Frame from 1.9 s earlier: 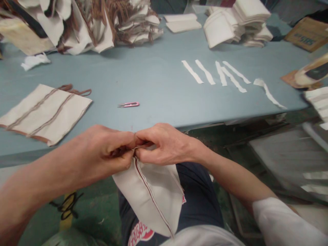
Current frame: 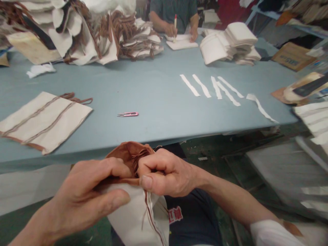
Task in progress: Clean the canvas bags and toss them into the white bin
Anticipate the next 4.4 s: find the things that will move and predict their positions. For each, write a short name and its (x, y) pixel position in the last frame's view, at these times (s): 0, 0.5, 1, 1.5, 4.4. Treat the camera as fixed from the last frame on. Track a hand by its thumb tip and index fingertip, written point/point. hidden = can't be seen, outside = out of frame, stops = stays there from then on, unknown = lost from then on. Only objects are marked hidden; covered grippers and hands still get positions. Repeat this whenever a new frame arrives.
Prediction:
cream canvas bag with brown lining: (137, 202) (148, 198) (148, 193) (140, 193) outside
left hand: (129, 185)/(128, 186) (139, 158)/(129, 171) (121, 163)/(112, 187) (132, 164)/(119, 180) outside
right hand: (130, 206)/(157, 185) (118, 187)/(147, 180) (126, 182)/(142, 178) (131, 174)/(144, 173) (135, 131)/(143, 139)

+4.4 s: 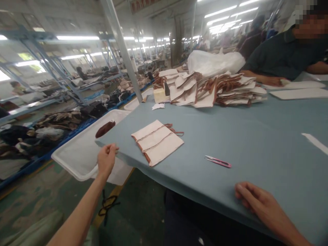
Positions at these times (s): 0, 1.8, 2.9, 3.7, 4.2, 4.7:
cream canvas bag with brown lining: (157, 142) hidden outside outside outside outside

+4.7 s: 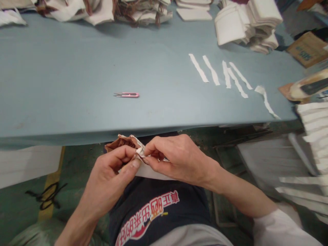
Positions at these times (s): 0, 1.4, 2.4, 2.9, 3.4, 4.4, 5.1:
cream canvas bag with brown lining: (143, 163) (147, 169) (151, 177) (152, 173) (154, 173) (150, 175) (151, 179)
left hand: (141, 159)/(142, 166) (143, 163)/(140, 181) (149, 175)/(146, 192) (142, 167)/(147, 184) (149, 173)/(151, 188) (134, 171)/(135, 181) (133, 174)/(137, 183)
right hand: (144, 156)/(146, 158) (142, 166)/(154, 166) (149, 179)/(160, 176) (142, 170)/(155, 167) (149, 169)/(156, 171) (141, 169)/(149, 171) (139, 177)/(151, 170)

